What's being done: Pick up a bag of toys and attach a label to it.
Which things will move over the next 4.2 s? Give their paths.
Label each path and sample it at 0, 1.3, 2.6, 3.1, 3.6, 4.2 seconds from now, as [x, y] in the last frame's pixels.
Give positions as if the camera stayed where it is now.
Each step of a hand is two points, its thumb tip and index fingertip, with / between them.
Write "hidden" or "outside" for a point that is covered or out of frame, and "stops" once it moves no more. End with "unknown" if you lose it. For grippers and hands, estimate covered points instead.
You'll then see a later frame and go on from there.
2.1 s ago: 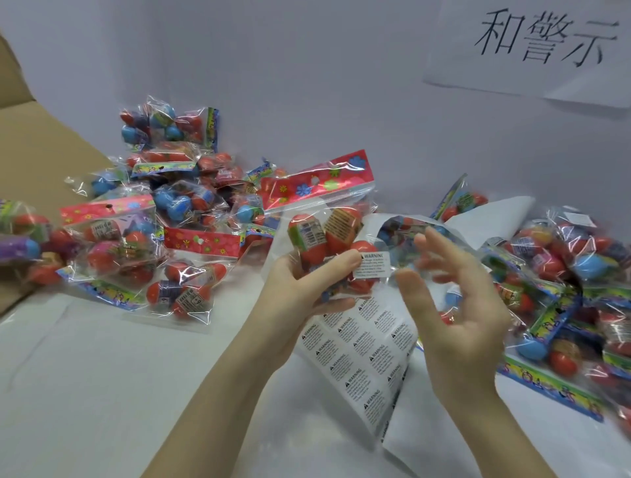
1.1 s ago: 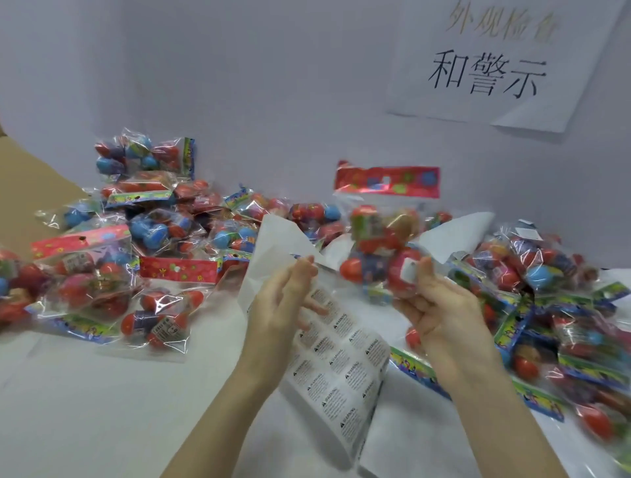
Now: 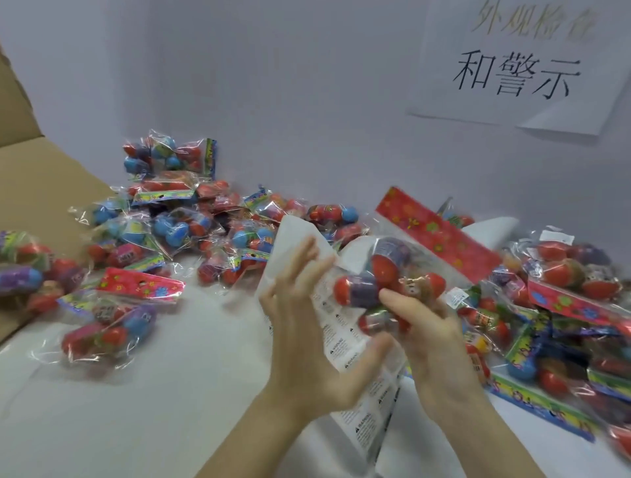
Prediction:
red-header bag of toy eggs: [399, 276] [384, 254] [241, 232] [264, 235] [292, 238] [306, 251]
sheet of warning labels: [345, 345] [345, 345] [349, 323] [355, 325] [362, 328] [369, 346]
left hand: [395, 321]/[345, 251] [359, 270]/[345, 262] [254, 246]/[268, 245] unknown
right hand: [375, 309]/[366, 283] [383, 303]/[400, 246] [378, 297]/[376, 282] unknown

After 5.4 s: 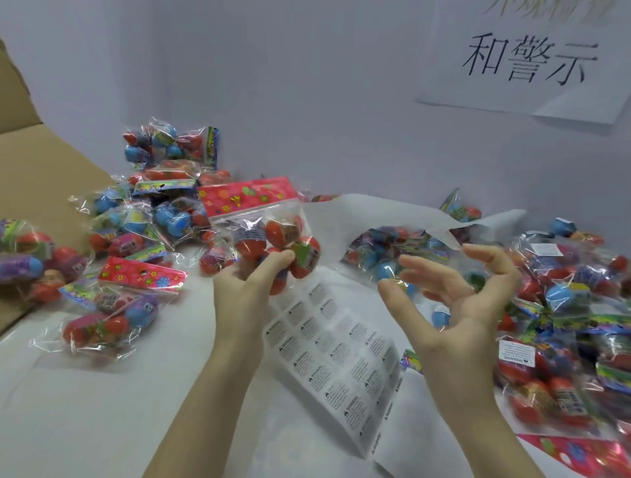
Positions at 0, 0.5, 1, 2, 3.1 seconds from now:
red-header bag of toy eggs: [268, 239] [383, 265] [386, 254] [330, 257] [366, 245]
left hand: [287, 249]/[284, 261] [374, 287]/[343, 250] [339, 252]/[332, 240] [365, 289]/[354, 251] [367, 283]/[373, 256]
right hand: [375, 288]/[456, 244] [382, 289]/[456, 250] [375, 293]/[480, 230] [389, 281]/[458, 226] [422, 287]/[415, 249]

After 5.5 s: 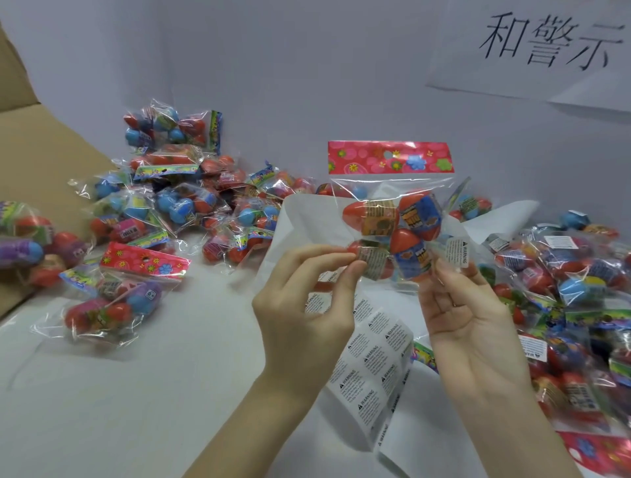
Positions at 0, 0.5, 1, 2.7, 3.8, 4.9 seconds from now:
red-header bag of toy eggs: hidden [360, 259] [336, 243] [341, 237] [349, 233] [364, 242]

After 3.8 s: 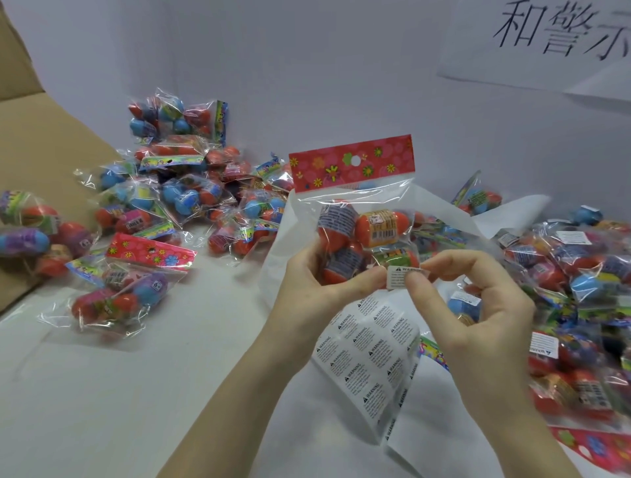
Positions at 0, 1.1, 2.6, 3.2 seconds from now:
red-header bag of toy eggs: [360, 225] [376, 235] hidden hidden
red-header bag of toy eggs: [125, 287] [125, 287] [411, 259] [407, 286]
left hand: [395, 276]/[382, 240] [409, 309]/[390, 262] [387, 248]/[405, 242] [401, 273]/[402, 282]
right hand: [414, 274]/[419, 275] [415, 286]/[383, 269] [392, 287]/[383, 251] [380, 301]/[387, 262]

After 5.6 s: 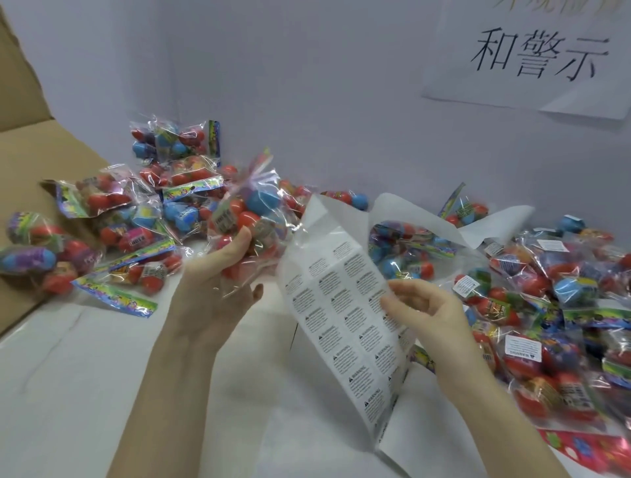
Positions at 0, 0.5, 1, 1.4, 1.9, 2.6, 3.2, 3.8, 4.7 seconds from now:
red-header bag of toy eggs: hidden [252, 217] [284, 220] [290, 228] [285, 224] [284, 218] [280, 218] [273, 236] [331, 232]
sheet of warning labels: [345, 315] [354, 300] [361, 310] [370, 318] [366, 317] [368, 317] [357, 318] [355, 317] [356, 343]
right hand: [376, 298]/[376, 285] [367, 287]/[399, 247] [390, 282]/[401, 239] [406, 290]/[412, 238] [411, 294]/[400, 258] [396, 287]/[403, 273] [388, 284]/[396, 280] [401, 278]/[400, 279] [444, 279]/[476, 263]

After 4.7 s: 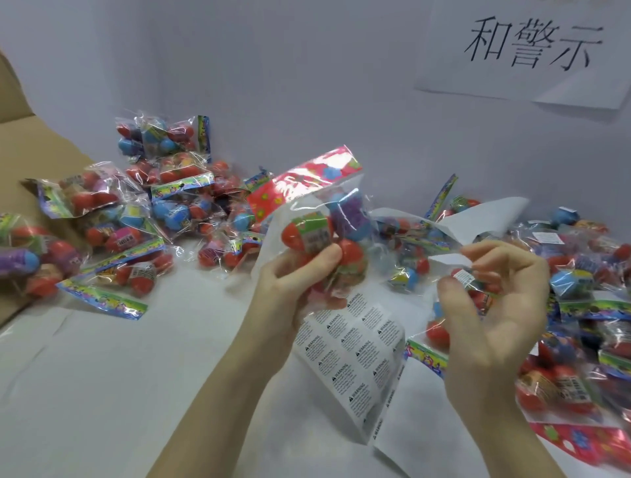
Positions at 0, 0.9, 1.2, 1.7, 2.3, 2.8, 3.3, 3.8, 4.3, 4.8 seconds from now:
red-header bag of toy eggs: [323, 229] [341, 243] [335, 246] [340, 250] [351, 248] [349, 239] [392, 224] [380, 256] [381, 272] [367, 288]
left hand: [345, 261]/[360, 252] [373, 278]/[370, 264] [349, 257]/[354, 249] [367, 281]/[353, 256] [377, 281]/[366, 259] [380, 283]/[370, 256] [398, 265]/[353, 241] [389, 282]/[382, 276] [363, 259]/[380, 280] [360, 283]/[358, 285]
right hand: [440, 275]/[473, 258] [379, 269]/[408, 253] [448, 267]/[460, 256] [405, 288]/[408, 283] [389, 287]/[400, 282] [368, 269]/[373, 251] [409, 254]/[433, 227] [384, 263]/[416, 227] [389, 286]/[399, 231] [390, 272]/[355, 252]

